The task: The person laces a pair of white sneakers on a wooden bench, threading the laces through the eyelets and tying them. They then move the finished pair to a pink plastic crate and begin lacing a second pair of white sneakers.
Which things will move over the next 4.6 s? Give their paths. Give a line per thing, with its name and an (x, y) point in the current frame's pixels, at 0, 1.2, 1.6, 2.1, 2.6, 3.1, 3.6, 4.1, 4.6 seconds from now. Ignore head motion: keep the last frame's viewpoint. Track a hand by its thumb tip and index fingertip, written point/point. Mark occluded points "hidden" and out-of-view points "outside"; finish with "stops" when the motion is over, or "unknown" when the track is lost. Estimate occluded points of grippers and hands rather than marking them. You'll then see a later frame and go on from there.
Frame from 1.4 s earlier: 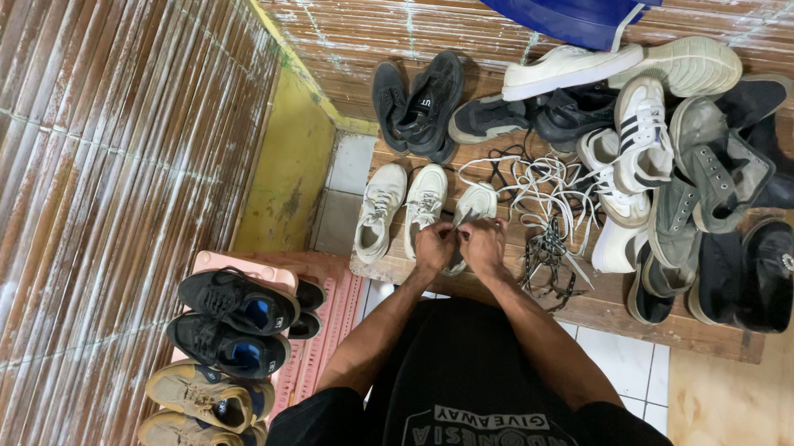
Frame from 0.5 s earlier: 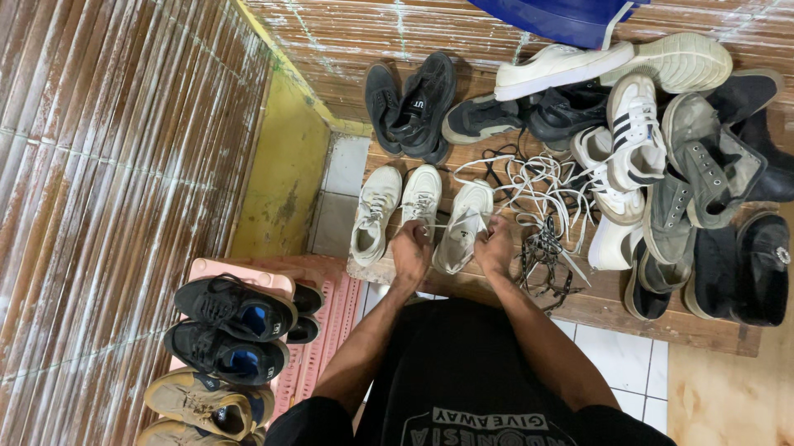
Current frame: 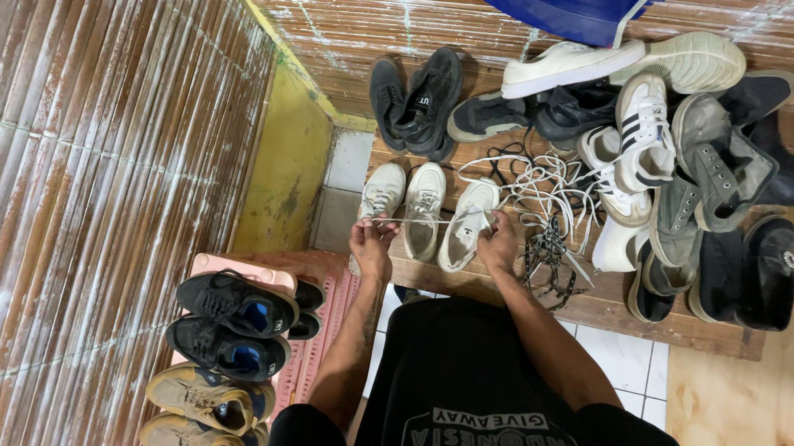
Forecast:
white shoelace: (428, 221) (448, 225) (476, 217) (498, 173) (447, 170) (457, 214) (469, 217) (454, 200) (456, 196)
left hand: (366, 220)/(372, 221) (365, 234)/(363, 225) (434, 239)/(434, 215) (443, 189)/(451, 189) (378, 190)/(385, 198) (451, 233)/(452, 231) (444, 239)/(449, 232) (454, 195)/(453, 194) (452, 202)/(453, 196)
right hand: (485, 230)/(494, 212) (498, 197)/(509, 188) (508, 177)/(504, 161) (559, 165)/(552, 152) (553, 176)/(567, 153) (489, 218)/(490, 214) (500, 207)/(503, 203) (469, 215)/(476, 209) (464, 214)/(471, 211)

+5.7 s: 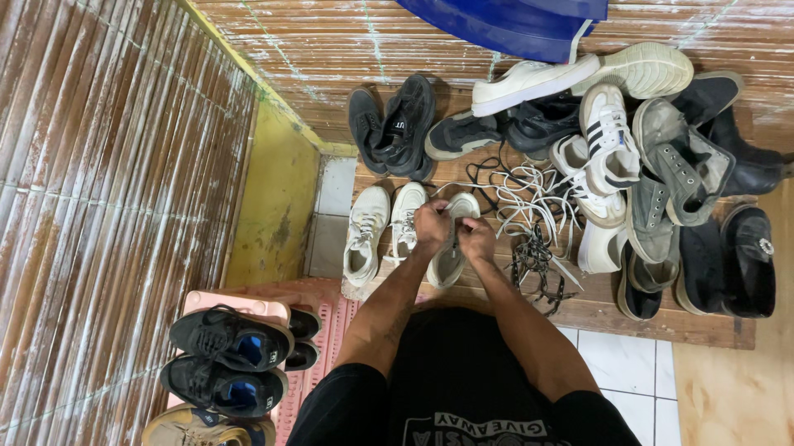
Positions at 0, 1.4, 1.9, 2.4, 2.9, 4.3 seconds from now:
white shoelace: (447, 206) (445, 208) (444, 212) (442, 213) (436, 204) (461, 222)
left hand: (445, 210)/(446, 203) (441, 212)/(442, 212) (438, 211)/(438, 207) (440, 213)/(440, 210) (435, 167)/(433, 162) (457, 240)/(446, 213)
right hand: (459, 224)/(461, 219) (452, 226)/(455, 228) (451, 226)/(453, 225) (450, 224)/(456, 228) (456, 235)/(452, 229) (494, 224)/(489, 227)

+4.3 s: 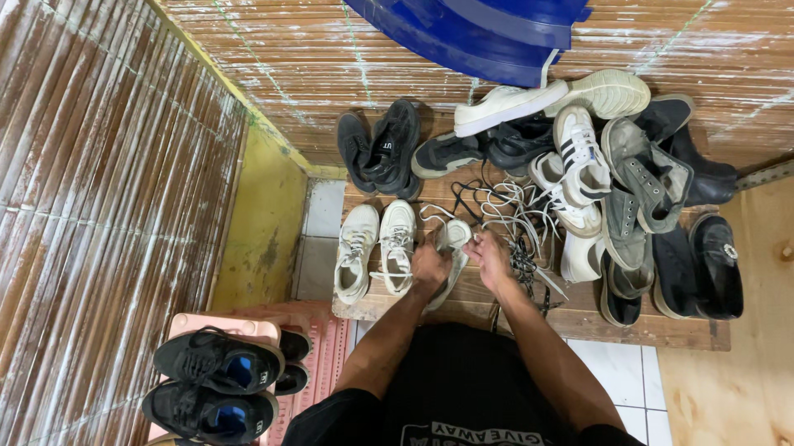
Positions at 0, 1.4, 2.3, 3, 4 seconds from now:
white shoelace: (452, 233) (465, 255) (530, 252) (444, 241) (440, 246)
left hand: (448, 251)/(436, 224) (450, 266)/(446, 232) (442, 257)/(427, 230) (446, 248)/(427, 233) (434, 270)/(429, 252)
right hand: (482, 234)/(478, 237) (465, 264)/(480, 268) (734, 272)/(720, 284) (449, 248)/(456, 239) (450, 248)/(456, 240)

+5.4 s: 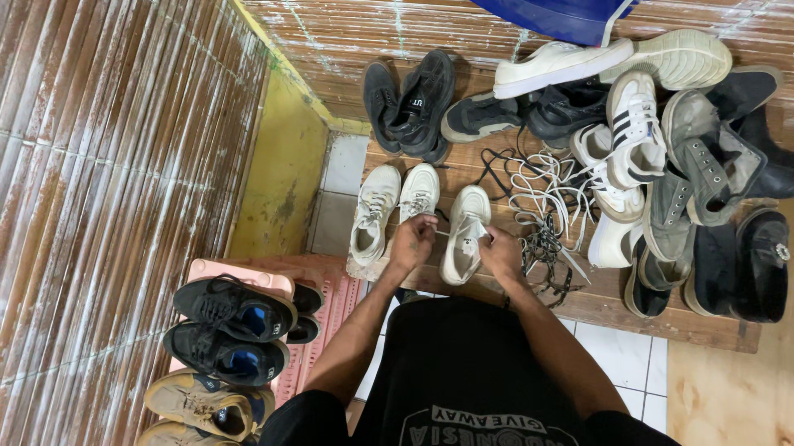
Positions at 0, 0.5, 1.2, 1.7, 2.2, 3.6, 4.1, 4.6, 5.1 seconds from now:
white shoelace: (452, 232) (437, 231) (471, 218) (477, 218) (490, 207) (449, 201) (437, 215) (471, 216) (474, 218)
left hand: (431, 228)/(437, 223) (392, 230)/(399, 220) (469, 220)/(469, 213) (464, 227)/(463, 213) (477, 210)/(487, 211) (267, 144)/(283, 138) (354, 149)/(360, 138) (466, 219)/(466, 215) (467, 219)/(468, 218)
right hand: (481, 235)/(483, 226) (488, 230)/(489, 217) (480, 223)/(484, 221) (484, 226)/(488, 225) (508, 194)/(502, 175) (546, 210)/(544, 199) (460, 206)/(452, 191) (477, 223)/(473, 215) (481, 227)/(475, 213)

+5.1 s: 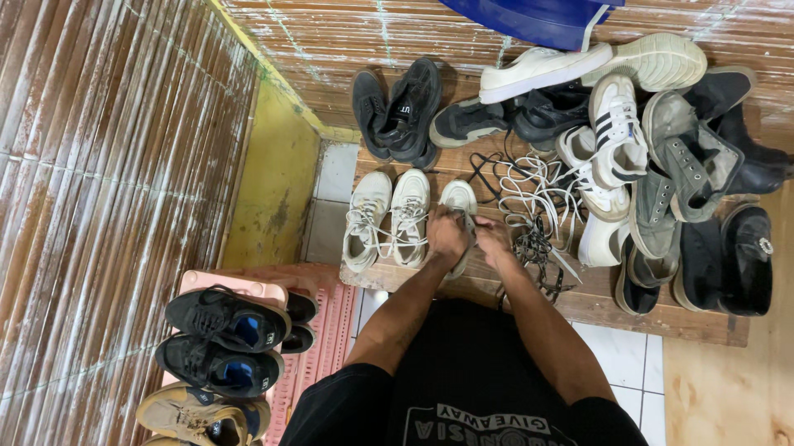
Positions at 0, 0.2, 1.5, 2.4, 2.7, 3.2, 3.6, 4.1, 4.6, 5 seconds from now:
white shoelace: (466, 219) (466, 220) (477, 221) (505, 218) (498, 216) (450, 214) (444, 215) (437, 213) stops
left hand: (460, 221)/(461, 220) (462, 223)/(460, 221) (454, 233)/(437, 204) (456, 261)/(462, 245) (455, 236)/(452, 225) (450, 225)/(443, 218) stops
right hand: (474, 228)/(468, 214) (477, 230)/(472, 218) (492, 220)/(497, 205) (605, 211)/(605, 213) (564, 216)/(575, 205) (462, 213)/(457, 210) (461, 213)/(445, 211) (450, 210)/(448, 210) stops

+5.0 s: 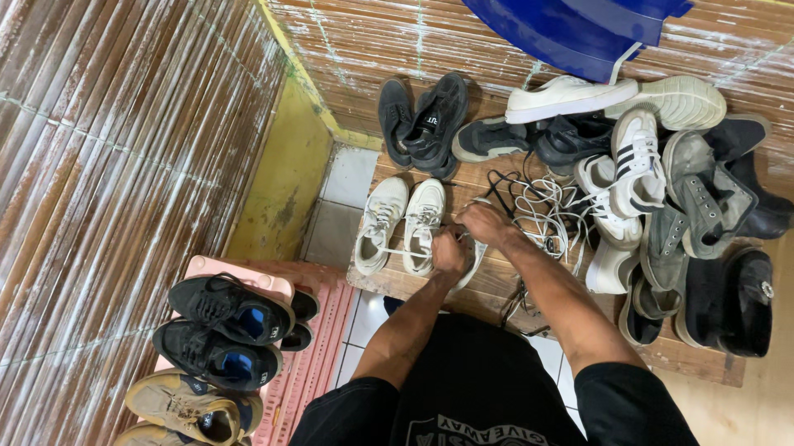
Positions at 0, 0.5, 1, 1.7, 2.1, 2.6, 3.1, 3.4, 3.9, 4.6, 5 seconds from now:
white shoelace: (454, 228) (466, 228) (473, 233) (571, 262) (480, 235) (474, 232) (472, 231) (471, 230) (470, 230) (483, 240) (483, 245)
right hand: (468, 222)/(460, 224) (476, 233)/(475, 224) (484, 240)/(485, 236) outside (489, 244)/(493, 238) (480, 242)/(481, 235) (480, 243)/(482, 241) (476, 241)/(478, 236) (476, 239)/(478, 232) (495, 251)/(498, 252) (497, 263)/(501, 263)

